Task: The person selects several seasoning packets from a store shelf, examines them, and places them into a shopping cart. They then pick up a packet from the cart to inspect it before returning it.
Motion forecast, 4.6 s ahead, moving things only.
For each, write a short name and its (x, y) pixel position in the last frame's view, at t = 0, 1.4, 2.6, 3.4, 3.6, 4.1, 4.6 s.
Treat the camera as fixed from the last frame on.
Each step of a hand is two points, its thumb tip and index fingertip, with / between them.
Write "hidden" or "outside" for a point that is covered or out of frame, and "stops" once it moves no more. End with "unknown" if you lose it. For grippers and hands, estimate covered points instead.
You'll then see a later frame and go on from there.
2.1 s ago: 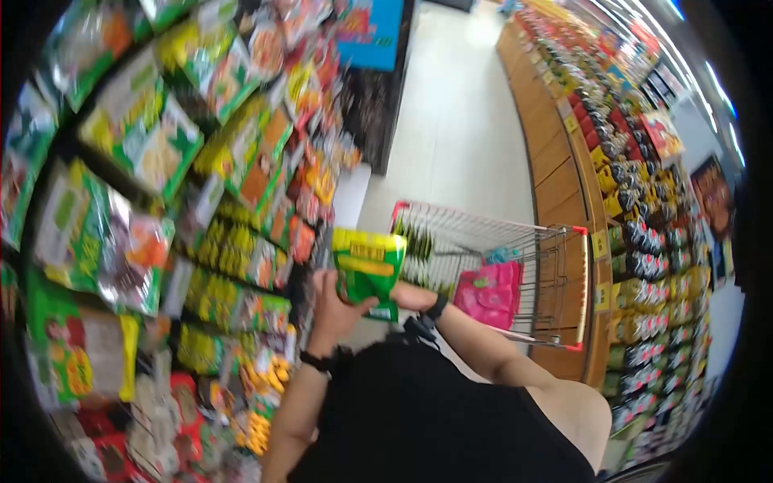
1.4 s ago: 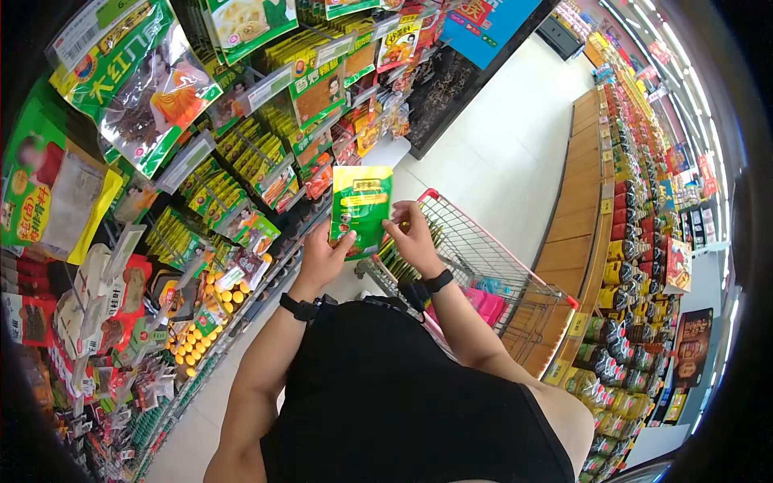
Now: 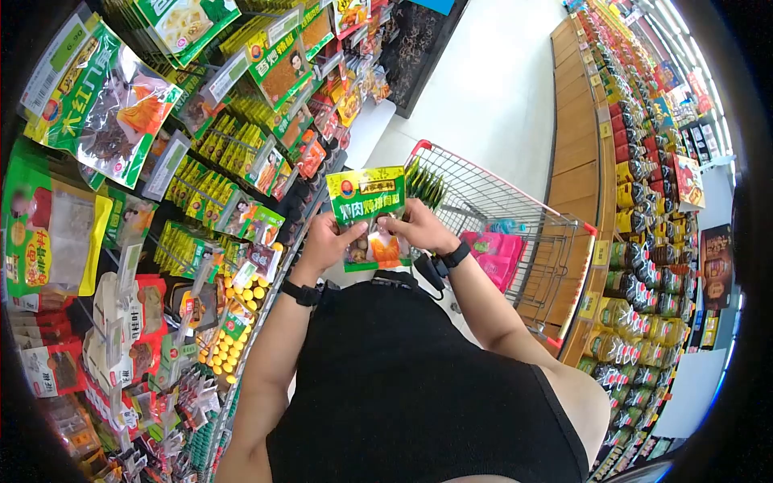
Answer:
green and yellow seasoning packet: (370, 217) (343, 207) (443, 210) (468, 248) (452, 256) (444, 257) (443, 254)
left hand: (364, 225)/(365, 223) (344, 220)/(345, 212) (421, 232)/(419, 207) (413, 245)/(409, 237) (415, 245)/(411, 237) (424, 253)/(419, 244) (425, 254)/(421, 245)
right hand: (384, 223)/(382, 219) (361, 215)/(359, 213) (459, 206)/(450, 203) (473, 245)/(470, 247) (455, 253)/(452, 256) (446, 258)/(443, 261) (444, 254)/(443, 254)

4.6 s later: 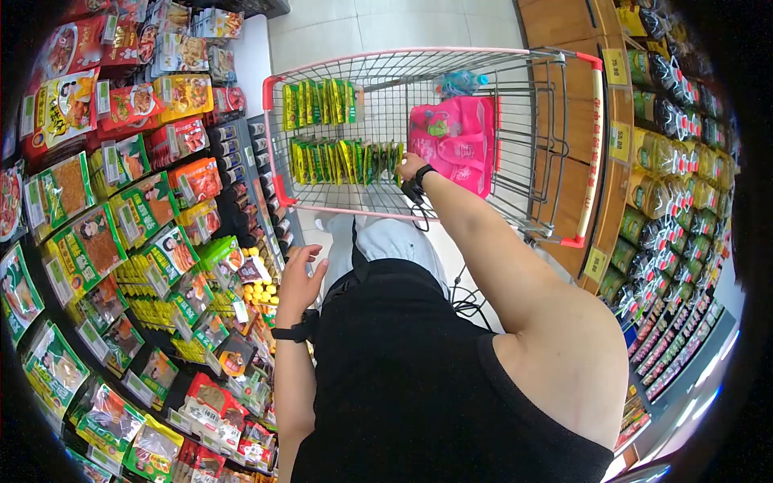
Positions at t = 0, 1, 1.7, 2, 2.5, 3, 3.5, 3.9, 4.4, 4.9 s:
green and yellow seasoning packet: (396, 162) (367, 169) hidden hidden hidden hidden hidden hidden hidden hidden
green and yellow seasoning packet: hidden hidden hidden hidden (142, 350) (166, 330) (227, 283) (270, 278) (279, 275) (286, 274)
wire shopping cart with red trim: (429, 138) (429, 138) (396, 138) (413, 129) (430, 100) stops
left hand: (325, 263)/(319, 249) (222, 298)/(221, 293) (132, 291)/(125, 288) (138, 293)/(135, 289) (144, 352)/(143, 348) (194, 347)/(196, 344) (272, 323)/(263, 323) (275, 314)/(268, 303) (300, 303)/(290, 289) (306, 304)/(301, 292)
right hand: (394, 165)/(398, 160) (376, 171)/(381, 167) (332, 212)/(338, 217) (346, 229)/(349, 230) (284, 236)/(290, 238) (189, 339)/(184, 320) (252, 297)/(244, 285) (299, 284)/(277, 272) (303, 288)/(285, 265) (313, 288)/(294, 265)

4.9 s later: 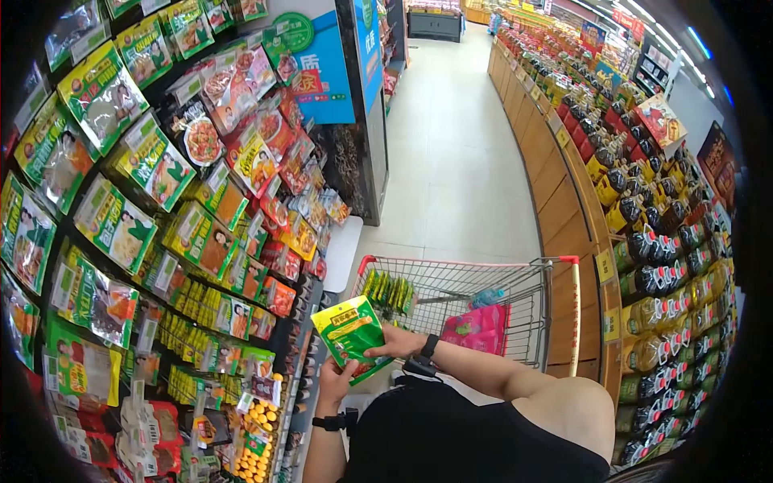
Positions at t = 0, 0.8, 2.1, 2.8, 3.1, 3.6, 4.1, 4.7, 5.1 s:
green and yellow seasoning packet: (354, 338) (335, 337) (347, 317) (332, 348) (356, 348) (403, 346) (465, 308) (445, 347) (438, 353)
left hand: (357, 361)/(355, 356) (354, 363)/(351, 353) (356, 353)/(341, 351) (335, 363)/(329, 357) (344, 370)/(338, 355) (376, 363)/(379, 339) (381, 370)/(380, 360) (385, 374)/(383, 365) (389, 377)/(387, 368)
right hand: (366, 354)/(358, 340) (362, 359)/(353, 350) (355, 336)/(350, 331) (354, 344)/(348, 342) (363, 339)/(349, 351) (411, 338)/(402, 336) (470, 311)/(469, 306) (448, 345)/(446, 341) (437, 351)/(434, 351)

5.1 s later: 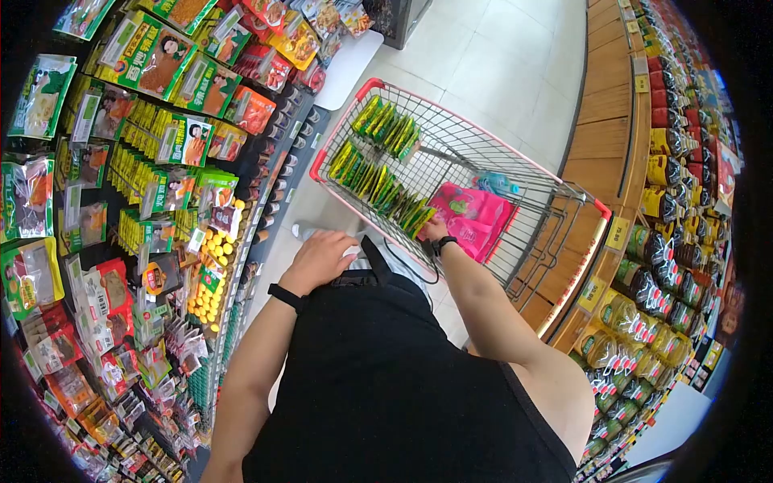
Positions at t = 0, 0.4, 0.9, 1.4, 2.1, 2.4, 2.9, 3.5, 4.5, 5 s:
green and yellow seasoning packet: hidden hidden hidden hidden hidden hidden hidden hidden (106, 169) (173, 212)
wire shopping cart with red trim: (457, 193) (457, 193) (457, 193) (457, 193) (420, 189) (411, 186) (414, 175) (430, 174) (461, 191) (461, 191)
left hand: (353, 257)/(355, 244) (350, 261)/(351, 248) (349, 262)/(350, 250) (347, 259)/(347, 246) (293, 247)/(291, 235) (260, 242)/(259, 231) (219, 233)/(221, 223) (102, 153)/(96, 149) (110, 187)/(108, 181) (193, 240)/(182, 230)
right hand: (421, 219)/(417, 217) (422, 219)/(424, 221) (419, 219)/(418, 220) (421, 220)/(421, 225) (358, 233)/(354, 205) (373, 220)/(362, 200) (380, 203)/(372, 178) (360, 198)/(375, 179) (349, 189)/(357, 179) (214, 191)/(211, 210)

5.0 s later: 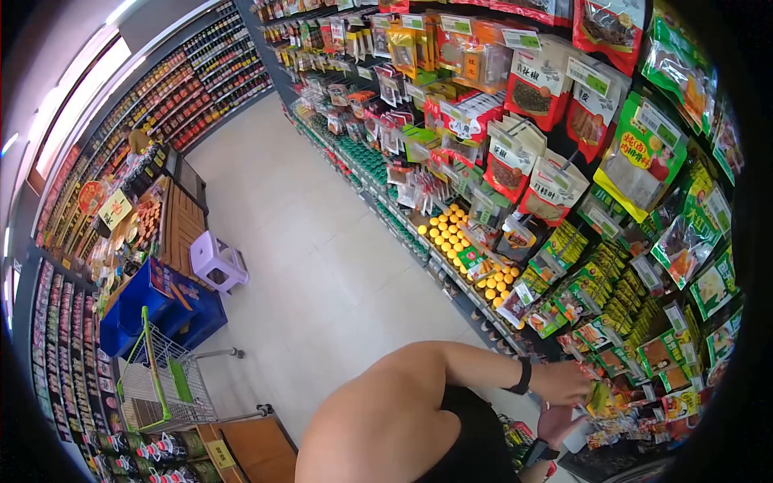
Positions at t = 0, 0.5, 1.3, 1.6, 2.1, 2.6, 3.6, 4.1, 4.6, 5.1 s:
green and yellow seasoning packet: (595, 400) (545, 446) outside outside (427, 478) (429, 465) (426, 459) (440, 467) (435, 465) (437, 471)
left hand: (572, 399)/(581, 392) (546, 435)/(560, 417) outside outside (496, 403)/(496, 398) (488, 412)/(487, 406) (478, 411)/(478, 405) (476, 403)/(476, 399) (477, 398)/(476, 393) (484, 389)/(482, 385)
right hand: (580, 410)/(569, 392) (539, 450)/(545, 443) outside outside outside (429, 470)/(434, 471) (425, 462)/(429, 463) (445, 472)/(446, 470) (440, 468)/(440, 468) outside/(474, 482)

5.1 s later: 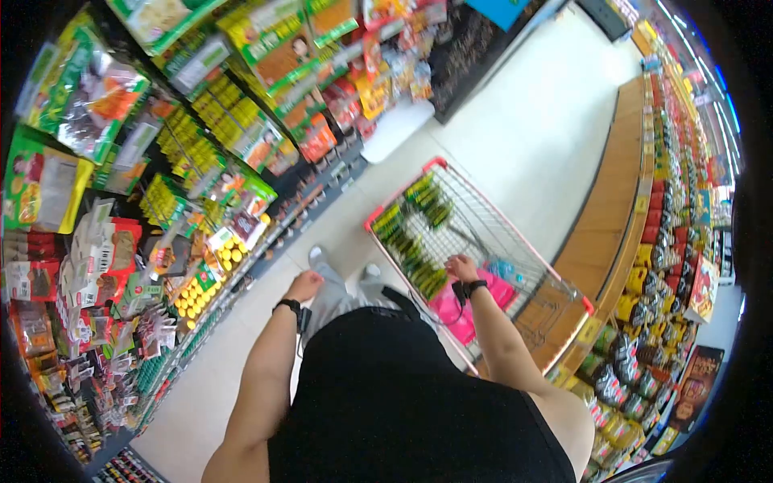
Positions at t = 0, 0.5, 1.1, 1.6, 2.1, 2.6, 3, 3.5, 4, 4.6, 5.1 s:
wire shopping cart with red trim: (473, 260) (473, 260) (473, 260) (467, 264) (470, 270) (477, 248) (488, 239) (487, 216) (496, 208) stops
left hand: (321, 279)/(318, 279) (283, 272)/(282, 273) (275, 258)/(276, 260) (266, 254)/(266, 255) (261, 237)/(259, 240) (290, 249)/(287, 252) (357, 232)/(353, 231) (330, 187)/(328, 186) (280, 117)/(267, 105) (269, 81)/(264, 88) (245, 83)/(241, 86)
right hand: (451, 257)/(446, 258) (377, 482)/(283, 478) (133, 384)/(81, 314) (374, 268)/(394, 247) (383, 261)/(381, 240) (389, 248)/(383, 226) (397, 246)/(392, 220) (405, 232)/(400, 221) (411, 228)/(412, 211) (414, 227)/(421, 220) (411, 224)/(421, 225)

